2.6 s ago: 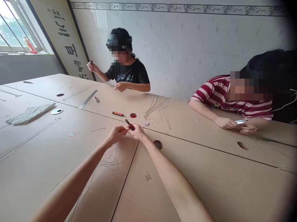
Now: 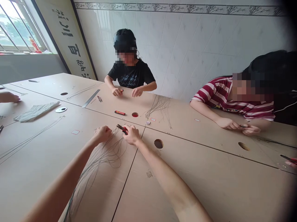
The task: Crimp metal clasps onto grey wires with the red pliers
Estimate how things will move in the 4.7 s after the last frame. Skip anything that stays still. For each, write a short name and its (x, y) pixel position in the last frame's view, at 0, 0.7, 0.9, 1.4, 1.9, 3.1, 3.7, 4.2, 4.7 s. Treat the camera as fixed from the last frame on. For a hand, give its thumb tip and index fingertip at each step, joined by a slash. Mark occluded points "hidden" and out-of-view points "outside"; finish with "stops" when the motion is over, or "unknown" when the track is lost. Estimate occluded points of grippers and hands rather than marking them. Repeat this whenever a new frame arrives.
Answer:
red and black pliers: (123, 129) (114, 138) (111, 141) (111, 139) (112, 140) (129, 125) (131, 124) stops
thin grey wire: hidden hidden hidden (92, 138) (90, 140) (98, 140) hidden hidden hidden
left hand: (112, 129)/(110, 131) (109, 122)/(106, 123) (113, 125)/(110, 125) (107, 118)/(104, 118) (105, 112)/(103, 112) (120, 113)/(118, 113) (124, 123)/(124, 125) (123, 126)/(121, 129) (122, 126)/(121, 128)
right hand: (123, 135)/(121, 129) (118, 144)/(112, 137) (116, 145)/(108, 137) (117, 145)/(109, 134) (118, 146)/(110, 139) (121, 127)/(123, 124) (123, 126)/(126, 122) (122, 127)/(124, 122) (124, 126)/(126, 121)

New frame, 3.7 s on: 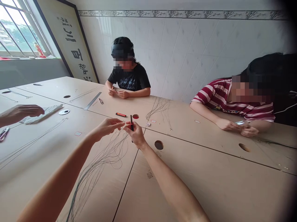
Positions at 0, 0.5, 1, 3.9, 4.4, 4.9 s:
red and black pliers: (132, 126) (130, 127) (132, 126) (97, 148) (147, 182) (205, 217)
right hand: (124, 127)/(126, 124) (122, 129)/(125, 123) (125, 127)/(127, 122) (100, 154)/(96, 149) (138, 193)/(128, 172) (193, 203)/(189, 221)

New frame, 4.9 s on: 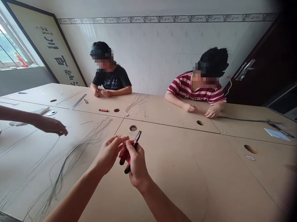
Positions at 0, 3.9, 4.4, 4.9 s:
red and black pliers: (133, 146) hidden hidden (174, 132)
left hand: (127, 136)/(127, 141) outside outside (157, 133)/(157, 138)

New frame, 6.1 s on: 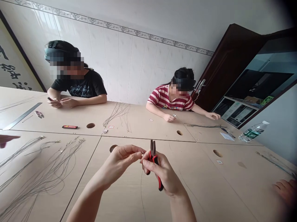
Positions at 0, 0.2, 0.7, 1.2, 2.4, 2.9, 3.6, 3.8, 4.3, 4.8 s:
red and black pliers: (154, 160) (153, 159) (154, 159) (157, 157) (158, 159) stops
thin grey wire: (142, 185) (141, 186) (142, 187) (139, 188) (144, 190) stops
left hand: (144, 153)/(150, 158) (145, 152)/(149, 158) (140, 150)/(141, 158) (139, 150)/(139, 159) (144, 153)/(146, 160) (144, 155)/(147, 162) (144, 155)/(146, 164) (144, 156)/(146, 163) (144, 155)/(145, 161) (143, 156)/(144, 163)
right hand: (143, 160)/(145, 165) (143, 160)/(145, 166) (143, 159)/(143, 163) (146, 155)/(145, 156) (147, 156)/(149, 164) (147, 156)/(149, 164) (148, 156)/(149, 161) (149, 156)/(150, 163) (149, 157)/(147, 161) (149, 157)/(148, 163)

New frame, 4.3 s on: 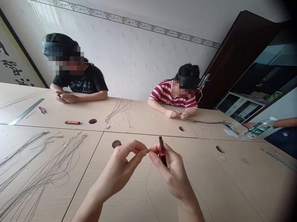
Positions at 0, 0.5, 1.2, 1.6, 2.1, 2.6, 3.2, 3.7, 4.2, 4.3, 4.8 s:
red and black pliers: (162, 154) (163, 155) (163, 155) (165, 154) (164, 158) (163, 157) (163, 158) (162, 156) (166, 156) (169, 156) (166, 158)
thin grey wire: (146, 184) (146, 185) (147, 186) (145, 185) (141, 188) (141, 189) (141, 190) (143, 190) (144, 188) (145, 188) (143, 190)
left hand: (146, 150)/(147, 156) (145, 151)/(146, 158) (145, 151)/(147, 158) (143, 151)/(145, 156) (143, 155)/(147, 159) (143, 155)/(149, 160) (144, 156)/(149, 160) (143, 155)/(146, 162) (145, 152)/(147, 159) (145, 151)/(147, 158) (148, 152)/(149, 159)
right hand: (151, 153)/(150, 156) (151, 152)/(150, 158) (151, 152)/(151, 159) (154, 151)/(153, 154) (152, 154)/(153, 163) (152, 154)/(155, 164) (152, 155)/(156, 165) (151, 154)/(156, 164) (154, 153)/(158, 162) (156, 152)/(159, 162) (154, 154)/(152, 154)

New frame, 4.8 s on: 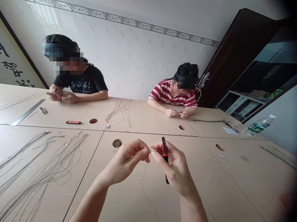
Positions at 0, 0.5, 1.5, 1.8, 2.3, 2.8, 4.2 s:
red and black pliers: (165, 155) (155, 155) (165, 155) (164, 154) (163, 156) (163, 156) (162, 158)
thin grey wire: (142, 186) (141, 185) (141, 182) (141, 184) (138, 185) (137, 186) (136, 188)
left hand: (148, 149)/(148, 156) (143, 146)/(143, 155) (141, 146)/(144, 150) (149, 147)/(150, 149) (148, 149)/(148, 153) (147, 149)/(146, 153) (144, 152)/(144, 157)
right hand: (153, 151)/(151, 151) (150, 153)/(147, 152) (154, 147)/(156, 157) (152, 147)/(154, 157) (151, 148)/(153, 158) (150, 149)/(152, 159) (150, 151)/(152, 161)

